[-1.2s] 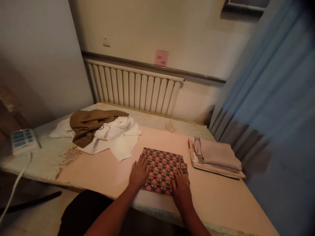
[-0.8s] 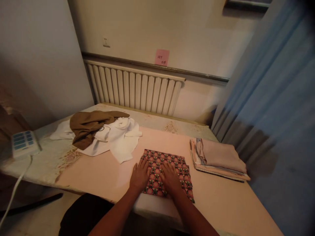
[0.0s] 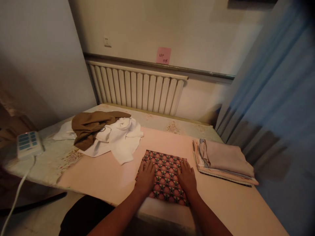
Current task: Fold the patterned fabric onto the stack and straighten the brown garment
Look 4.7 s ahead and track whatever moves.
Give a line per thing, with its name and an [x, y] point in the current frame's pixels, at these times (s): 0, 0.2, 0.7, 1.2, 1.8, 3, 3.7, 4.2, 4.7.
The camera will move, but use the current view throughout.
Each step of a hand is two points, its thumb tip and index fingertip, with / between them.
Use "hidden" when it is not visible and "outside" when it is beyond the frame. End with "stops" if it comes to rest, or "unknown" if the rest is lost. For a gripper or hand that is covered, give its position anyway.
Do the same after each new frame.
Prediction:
pink and black patterned fabric: [164, 176] [164, 176] [164, 176] [164, 176] [164, 176] [165, 172] [225, 140] [221, 152] [224, 155]
left hand: [156, 174]/[157, 166] [169, 175]/[169, 166] [161, 159]/[159, 152] [155, 163]/[154, 154] [151, 171]/[151, 163] [155, 163]/[153, 166] [213, 132]/[210, 129] [211, 147]/[209, 145] [198, 157]/[194, 157]
right hand: [180, 171]/[179, 163] [180, 171]/[178, 163] [180, 169]/[178, 165] [181, 169]/[181, 161] [182, 175]/[181, 167] [187, 177]/[185, 178] [255, 140]/[249, 140] [248, 158]/[245, 160] [221, 145]/[221, 141]

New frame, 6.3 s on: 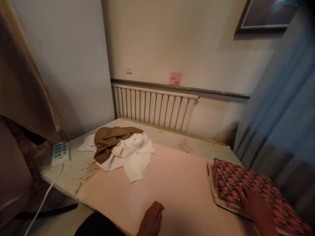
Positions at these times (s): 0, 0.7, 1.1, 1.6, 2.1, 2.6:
brown garment: [110, 139] [110, 139] [110, 139] [108, 139] [124, 149] [149, 173]
left hand: [159, 212]/[164, 212] [160, 213]/[164, 213] [143, 188]/[144, 189] [102, 156]/[100, 154] [141, 157]/[140, 157] [156, 194]/[157, 193]
right hand: [245, 196]/[237, 190] [224, 191]/[221, 187] [176, 209]/[173, 201] stops

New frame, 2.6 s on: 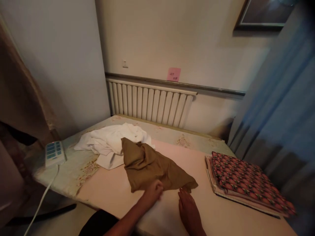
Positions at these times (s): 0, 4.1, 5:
brown garment: [153, 168] [177, 183] [182, 188]
left hand: [162, 188]/[162, 188] [159, 202]/[162, 198] [166, 196]/[165, 194]
right hand: [181, 200]/[178, 193] [199, 181]/[200, 185] [197, 210]/[200, 217]

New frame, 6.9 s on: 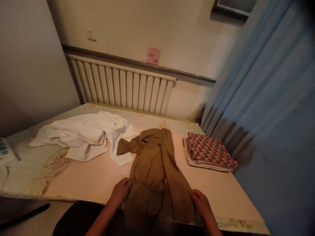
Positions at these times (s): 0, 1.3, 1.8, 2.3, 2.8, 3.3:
brown garment: [156, 176] [156, 180] [156, 180] [154, 181] [153, 176] [153, 170]
left hand: [131, 182]/[130, 187] [133, 205]/[132, 208] [132, 214]/[135, 210] [130, 212]/[130, 215] [123, 184]/[123, 188] [126, 151]/[127, 150]
right hand: [190, 192]/[190, 197] [194, 198]/[192, 198] [193, 200]/[190, 196] [177, 179]/[174, 172] [168, 176]/[166, 167] [169, 175]/[166, 166]

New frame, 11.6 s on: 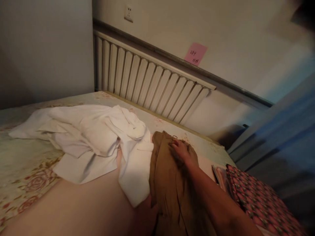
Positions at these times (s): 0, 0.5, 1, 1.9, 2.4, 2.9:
brown garment: [175, 187] [181, 203] [181, 210] [180, 206] [180, 193] [179, 190]
right hand: [175, 145]/[173, 141] [222, 218]/[218, 218] outside [217, 209]/[217, 211] unknown

